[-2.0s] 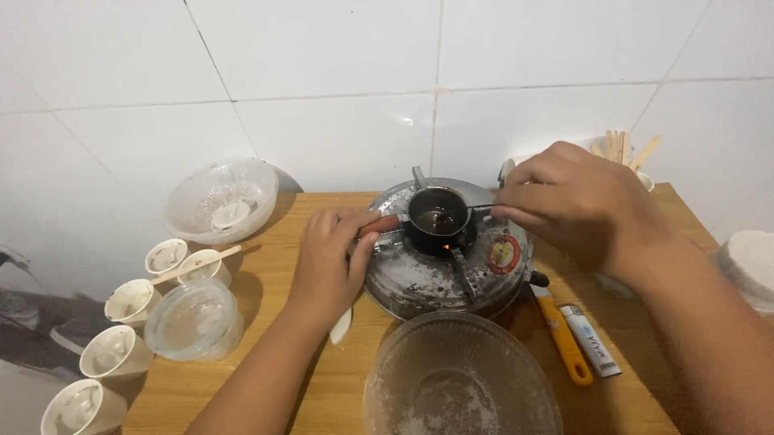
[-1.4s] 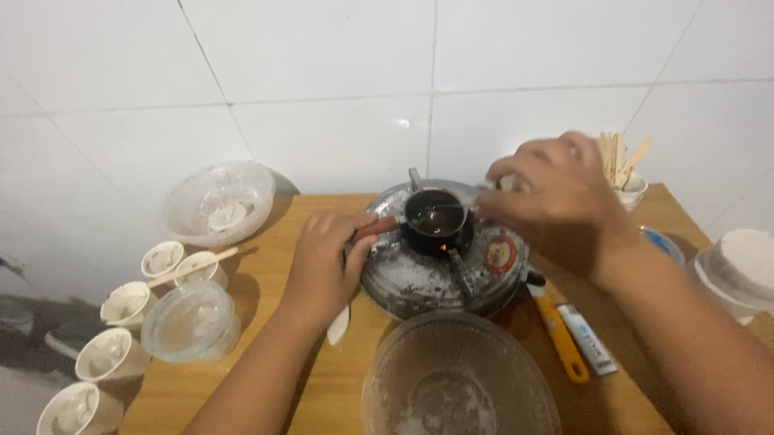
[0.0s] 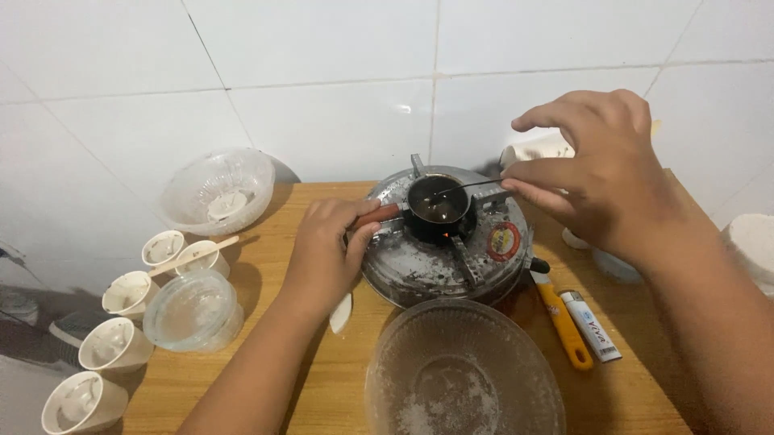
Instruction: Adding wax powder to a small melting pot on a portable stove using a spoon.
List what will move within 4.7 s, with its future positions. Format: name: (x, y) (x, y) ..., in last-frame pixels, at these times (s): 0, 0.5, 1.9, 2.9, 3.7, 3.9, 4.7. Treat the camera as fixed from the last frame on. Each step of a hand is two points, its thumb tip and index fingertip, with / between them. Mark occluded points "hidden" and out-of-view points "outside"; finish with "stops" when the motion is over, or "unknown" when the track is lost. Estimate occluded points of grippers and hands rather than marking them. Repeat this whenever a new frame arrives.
small metal spoon: (491, 181) (488, 179) (487, 176) (505, 177) (517, 321) (503, 343) (509, 333)
clear ribbed plastic bowl with wax powder: (463, 385) (463, 385) (463, 385) (463, 385) (479, 399) (481, 407) (477, 333)
left hand: (375, 224)/(376, 205) (373, 223)/(377, 206) (373, 226)/(373, 212) (380, 238)/(361, 200) (395, 317)/(404, 320) (405, 351)/(413, 358) (394, 352)/(407, 288)
right hand: (504, 182)/(518, 185) (498, 179)/(509, 181) (501, 176)/(512, 182) (553, 175)/(546, 176) (554, 292)/(560, 302) (533, 324)/(534, 327) (557, 343)/(542, 334)

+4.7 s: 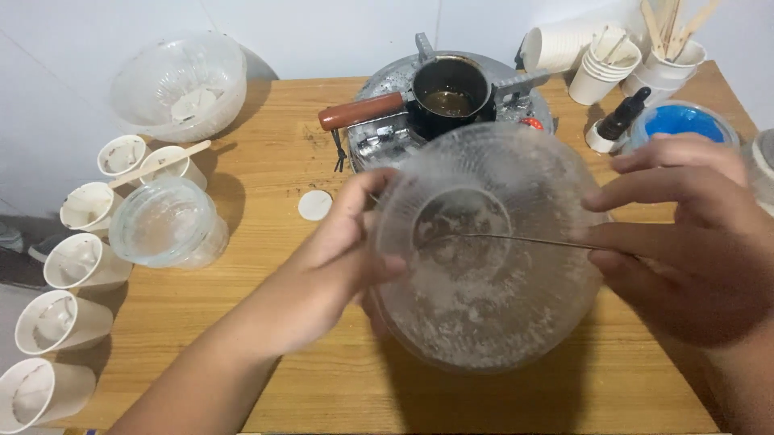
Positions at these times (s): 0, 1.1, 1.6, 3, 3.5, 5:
small metal spoon: (532, 240) (490, 286) (497, 275) (517, 246) (537, 255) (494, 234)
clear ribbed plastic bowl with wax powder: (484, 245) (460, 237) (470, 240) (461, 239) (465, 236) (477, 250)
left hand: (401, 262)/(416, 190) (354, 224)/(393, 162) (396, 265)/(405, 173) (336, 244)/(377, 155) (355, 250)/(401, 164) (377, 262)/(421, 176)
right hand: (592, 249)/(571, 241) (532, 282)/(526, 299) (542, 289)/(525, 282) (573, 247)/(544, 261) (608, 259)/(560, 272) (565, 247)/(518, 235)

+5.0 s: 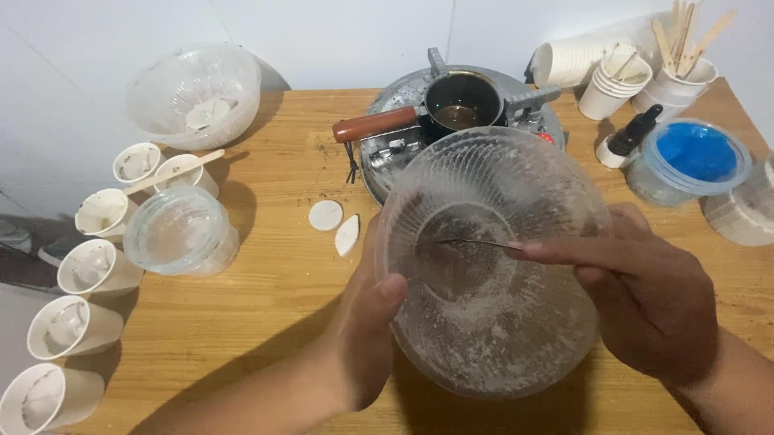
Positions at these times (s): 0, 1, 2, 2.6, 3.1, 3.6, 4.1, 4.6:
small metal spoon: (508, 247) (557, 282) (565, 263) (608, 221) (573, 252) (558, 248) (565, 272) (561, 279)
clear ribbed plastic bowl with wax powder: (489, 261) (491, 259) (486, 256) (485, 251) (452, 228) (485, 256) (479, 247) (470, 245)
left hand: (400, 274)/(439, 188) (428, 291)/(428, 189) (387, 287)/(410, 167) (407, 306)/(409, 177) (375, 269)/(374, 169) (421, 291)/(417, 178) (380, 275)/(401, 163) (372, 260)/(407, 156)
right hand: (581, 261)/(533, 247) (613, 310)/(561, 292) (663, 277)/(591, 263) (720, 242)/(651, 231) (642, 237)/(601, 271) (643, 248)/(576, 249) (623, 288)/(604, 293) (636, 295)/(599, 312)

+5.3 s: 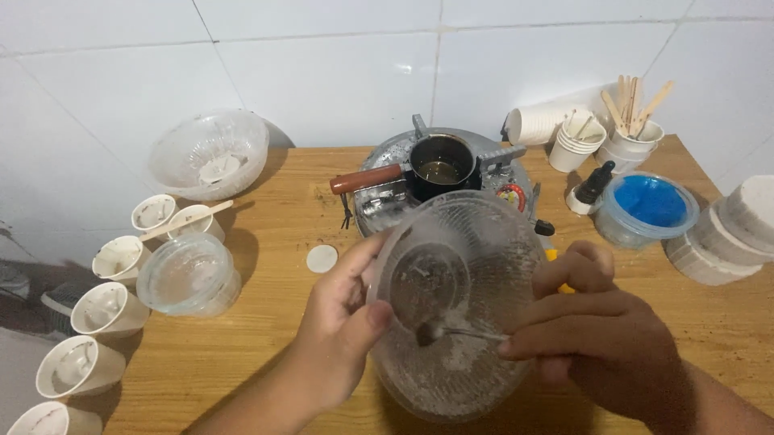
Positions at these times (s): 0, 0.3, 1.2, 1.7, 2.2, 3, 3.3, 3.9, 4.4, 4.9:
small metal spoon: (490, 336) (502, 312) (530, 268) (532, 288) (524, 309) (552, 265) (550, 205) (483, 137) (508, 125) (583, 205)
clear ribbed plastic bowl with wax powder: (456, 303) (456, 303) (418, 281) (418, 276) (430, 287) (485, 358) (485, 371) stops
left hand: (385, 305)/(419, 230) (374, 305)/(418, 227) (344, 309)/(367, 213) (338, 260)/(367, 197) (346, 253)/(374, 218) (404, 282)/(456, 307) (419, 300)/(414, 331) (400, 271)/(398, 284) (398, 273)/(393, 291) (385, 267)/(382, 294)
right hand: (528, 361)/(507, 350) (555, 337)/(520, 318) (590, 274)/(552, 284) (568, 247)/(557, 292) (552, 252)/(548, 311) (593, 208)/(601, 260) (593, 149)/(584, 188) (506, 130)/(489, 142) (538, 105)/(518, 115) (637, 163)/(611, 184)

